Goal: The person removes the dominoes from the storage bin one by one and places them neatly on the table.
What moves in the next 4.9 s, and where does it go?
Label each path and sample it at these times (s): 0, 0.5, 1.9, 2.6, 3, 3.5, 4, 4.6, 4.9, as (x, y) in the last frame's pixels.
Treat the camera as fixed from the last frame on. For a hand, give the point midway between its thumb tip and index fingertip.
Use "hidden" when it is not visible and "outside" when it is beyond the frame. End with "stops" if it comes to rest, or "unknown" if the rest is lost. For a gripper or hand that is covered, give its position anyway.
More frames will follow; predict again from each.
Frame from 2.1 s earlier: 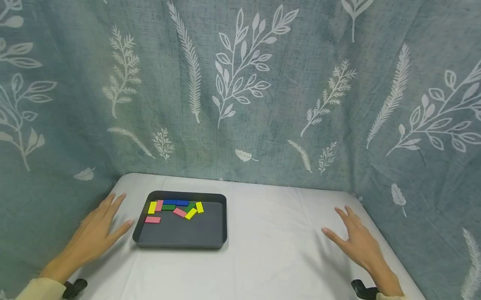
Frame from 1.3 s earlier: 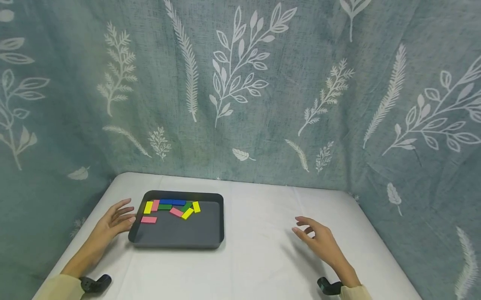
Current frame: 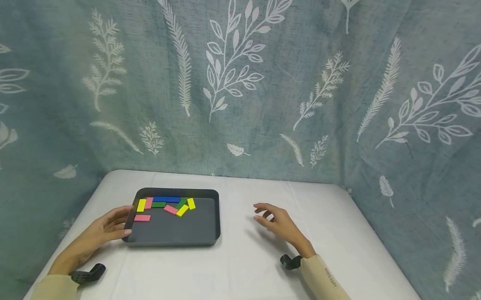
yellow domino: (182, 210) (182, 210) (182, 210) (182, 210) (181, 211) (182, 211) (189, 201) (212, 195) (227, 195)
right hand: (259, 210) (237, 203) (195, 202) (189, 209) (189, 210) (190, 209) (197, 200) (219, 193) (233, 194)

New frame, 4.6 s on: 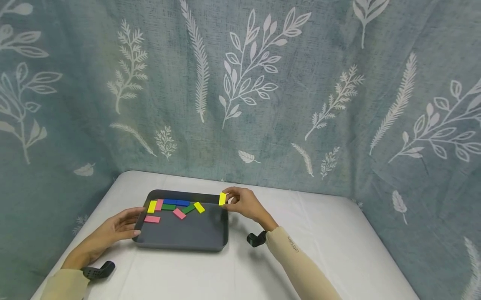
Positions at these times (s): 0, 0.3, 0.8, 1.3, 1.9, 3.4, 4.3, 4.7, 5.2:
yellow domino: (222, 199) (237, 201) (254, 206) (254, 210) stops
right hand: (229, 199) (243, 200) (258, 205) (260, 208) (260, 206) (210, 195) (188, 205) (186, 211) (186, 212)

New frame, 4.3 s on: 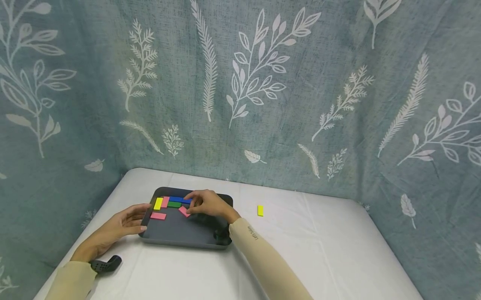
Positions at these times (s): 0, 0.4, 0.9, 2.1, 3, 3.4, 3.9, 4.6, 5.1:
pink domino: (184, 212) (184, 212) (184, 211) (186, 211) (214, 201) (230, 200) (249, 203) (267, 209) (270, 210)
right hand: (194, 204) (191, 209) (191, 210) (194, 209) (221, 201) (237, 200) (255, 202) (272, 207) (276, 209)

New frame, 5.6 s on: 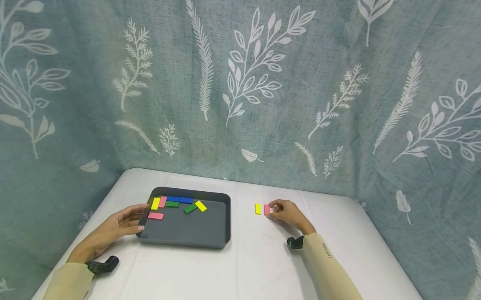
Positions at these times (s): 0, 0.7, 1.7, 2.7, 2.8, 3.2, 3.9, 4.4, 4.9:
right hand: (273, 209) (266, 201) (226, 196) (206, 203) (206, 203) (209, 205) (204, 206) (203, 206) (206, 201)

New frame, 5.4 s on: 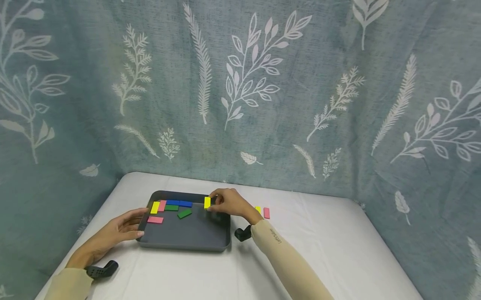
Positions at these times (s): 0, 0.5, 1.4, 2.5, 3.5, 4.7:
yellow domino: (207, 203) (226, 202) (255, 205) (276, 213) (276, 213) hidden
right hand: (216, 201) (233, 202) (261, 205) (281, 211) (281, 212) (254, 199)

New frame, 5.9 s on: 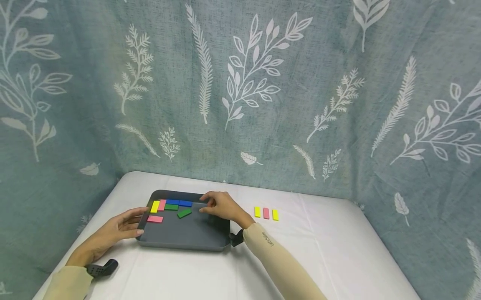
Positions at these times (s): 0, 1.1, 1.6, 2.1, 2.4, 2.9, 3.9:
green domino: (184, 213) (184, 213) (184, 220) (184, 219) (185, 220) (190, 213) (229, 204)
right hand: (207, 204) (194, 211) (196, 215) (193, 216) (193, 216) (199, 211) (236, 205)

